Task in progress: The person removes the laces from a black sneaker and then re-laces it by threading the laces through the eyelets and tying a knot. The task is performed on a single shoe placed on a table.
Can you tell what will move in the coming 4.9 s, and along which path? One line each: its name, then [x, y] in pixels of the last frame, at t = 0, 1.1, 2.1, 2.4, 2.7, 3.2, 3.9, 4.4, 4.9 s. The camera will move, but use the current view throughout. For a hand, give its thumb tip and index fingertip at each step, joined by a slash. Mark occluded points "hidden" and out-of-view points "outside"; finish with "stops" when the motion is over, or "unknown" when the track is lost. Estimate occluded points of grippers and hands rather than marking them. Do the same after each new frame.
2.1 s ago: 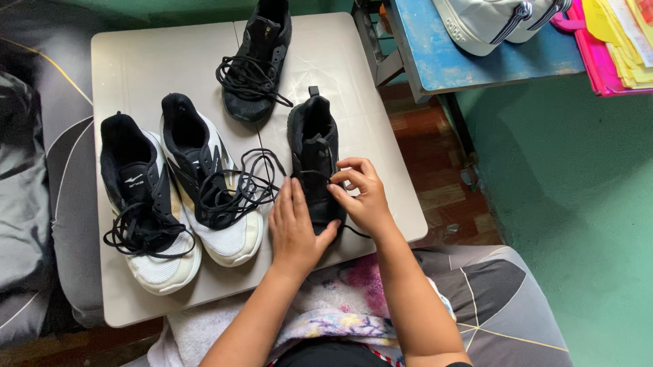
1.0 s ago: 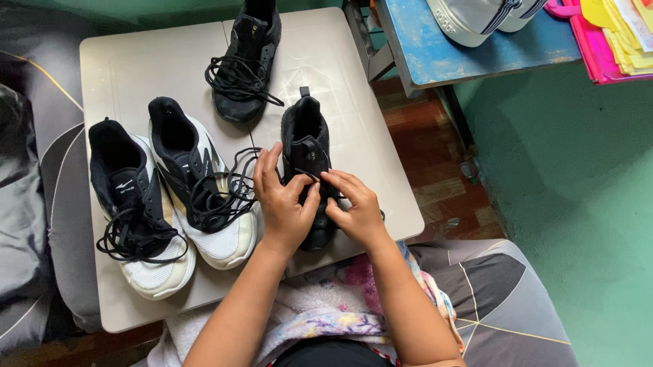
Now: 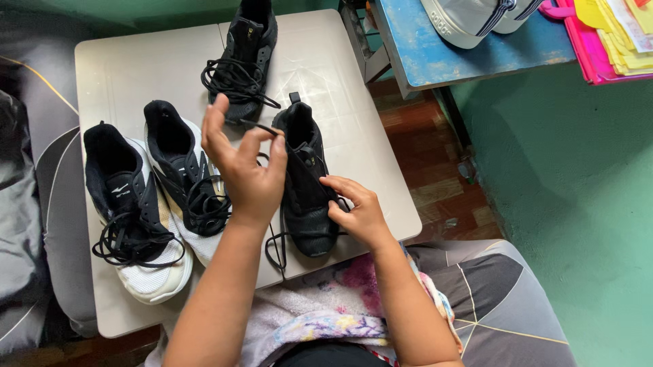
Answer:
black shoelace: [282, 138] [310, 168] [321, 176] [318, 170] [316, 160] [309, 153] [312, 158] [291, 178] [284, 190]
left hand: [279, 140]/[272, 140] [306, 171]/[301, 164] [318, 186]/[310, 181] [313, 173]/[308, 167] [309, 163]/[302, 160] [303, 153]/[296, 151] [303, 161]/[297, 150] [285, 183]/[264, 157] [268, 193]/[267, 183]

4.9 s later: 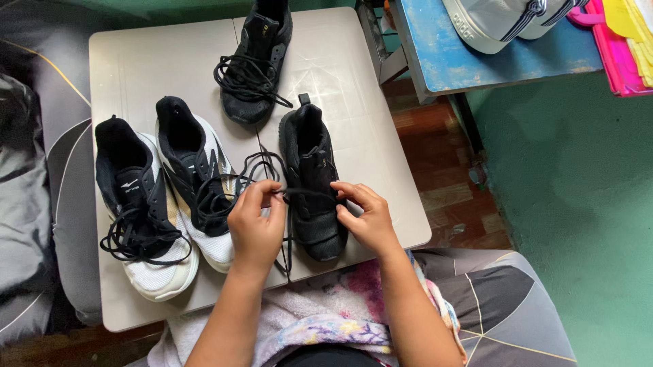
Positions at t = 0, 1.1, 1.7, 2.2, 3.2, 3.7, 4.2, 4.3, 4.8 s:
black shoelace: [291, 192] [287, 204] [304, 203] [314, 192] [305, 177] [303, 166] [301, 126] [306, 125] [298, 239]
left hand: [275, 194]/[275, 184] [290, 212]/[282, 199] [303, 207]/[295, 203] [314, 188]/[305, 190] [304, 172]/[296, 175] [300, 159]/[294, 161] [308, 133]/[302, 115] [310, 130]/[303, 103] [284, 181]/[276, 164]

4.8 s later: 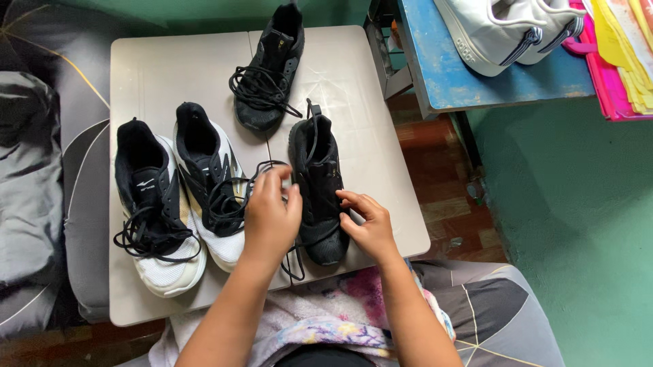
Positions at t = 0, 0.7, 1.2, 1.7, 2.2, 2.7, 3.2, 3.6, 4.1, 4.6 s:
black shoelace: [303, 243] [304, 241] [298, 244] [310, 249] [305, 240] [277, 252] [316, 240] [306, 202] [309, 167] [327, 158]
black shoelace: [231, 202] [231, 202] [231, 202] [231, 202] [231, 202] [231, 202] [231, 202] [231, 202] [247, 181] [227, 169]
left hand: [294, 186]/[287, 170] [293, 228]/[288, 196] [293, 240]/[285, 215] [308, 265]/[303, 246] [287, 241]/[302, 237] [268, 241]/[272, 227] [308, 275]/[314, 266] [286, 228]/[296, 213] [262, 190]/[243, 166] [230, 182]/[194, 156]
right hand: [343, 215]/[339, 192] [345, 215]/[340, 191] [342, 220]/[342, 193] [318, 246]/[311, 232] [316, 252]/[313, 240] [293, 287]/[288, 263] [322, 243]/[318, 216] [322, 215]/[316, 198] [330, 168]/[323, 157] [345, 149]/[337, 139]

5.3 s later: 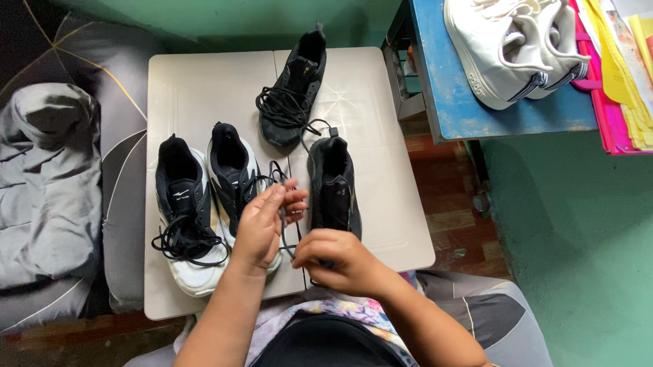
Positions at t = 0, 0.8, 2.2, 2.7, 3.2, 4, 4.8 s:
black shoelace: [289, 245] [299, 244] [310, 225] [319, 227] stops
left hand: [279, 189]/[295, 183] [272, 208]/[279, 203] [291, 231]/[292, 228] [318, 236]/[318, 223] [307, 237]/[304, 231] [308, 236]/[303, 232] [313, 233]/[310, 229]
right hand: [307, 265]/[298, 265] [328, 215]/[335, 208] [326, 233]/[327, 222] [324, 234]/[325, 222] [329, 230]/[324, 215] [325, 235]/[324, 224] [322, 236]/[320, 225]

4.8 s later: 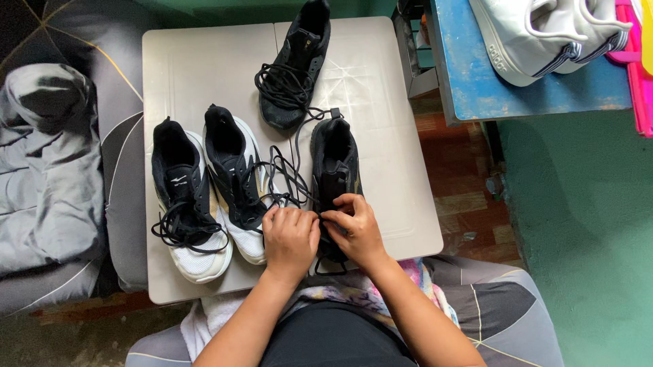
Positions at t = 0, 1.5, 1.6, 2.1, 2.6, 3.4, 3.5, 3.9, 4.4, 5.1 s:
black shoelace: [319, 216] [330, 210] [333, 208] [351, 191] [331, 208] [329, 208] [329, 208] [328, 206] [339, 197] [356, 182]
right hand: [327, 225]/[325, 213] [339, 209]/[340, 203] [343, 205]/[345, 199] [370, 186]/[374, 183] [340, 214]/[340, 204] [327, 212]/[329, 207] [327, 212]/[329, 206] [330, 208]/[331, 202] [339, 198]/[341, 193] [358, 178]/[360, 175]

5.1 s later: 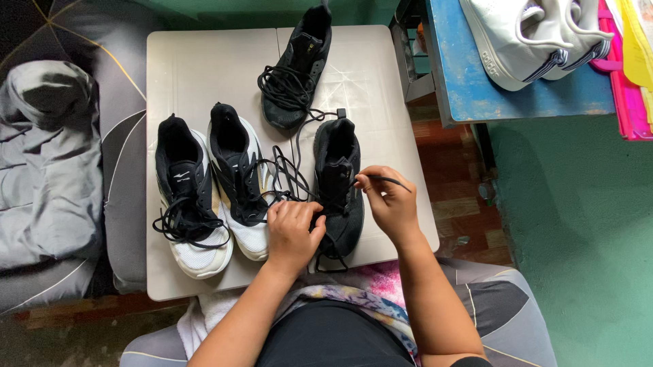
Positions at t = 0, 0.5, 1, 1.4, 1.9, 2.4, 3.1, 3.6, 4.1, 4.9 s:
black shoelace: [357, 181] [354, 180] [326, 209] [325, 208] [327, 208] [348, 184] [354, 167] [344, 183] [328, 206] [336, 190]
left hand: [323, 218]/[318, 210] [322, 219]/[317, 211] [323, 220]/[316, 209] [323, 220]/[316, 209] [323, 219]/[318, 207] [324, 218]/[318, 207] [324, 217]/[318, 207] [323, 218]/[316, 207] [322, 213]/[313, 203] [323, 204]/[315, 199]
right hand: [359, 178]/[360, 175] [349, 188]/[356, 177] [327, 213]/[339, 215] [326, 210]/[332, 210] [328, 209]/[334, 210] [352, 183]/[358, 184] [357, 164]/[363, 169] [347, 178]/[354, 168] [336, 210]/[345, 192] [352, 194]/[355, 192]

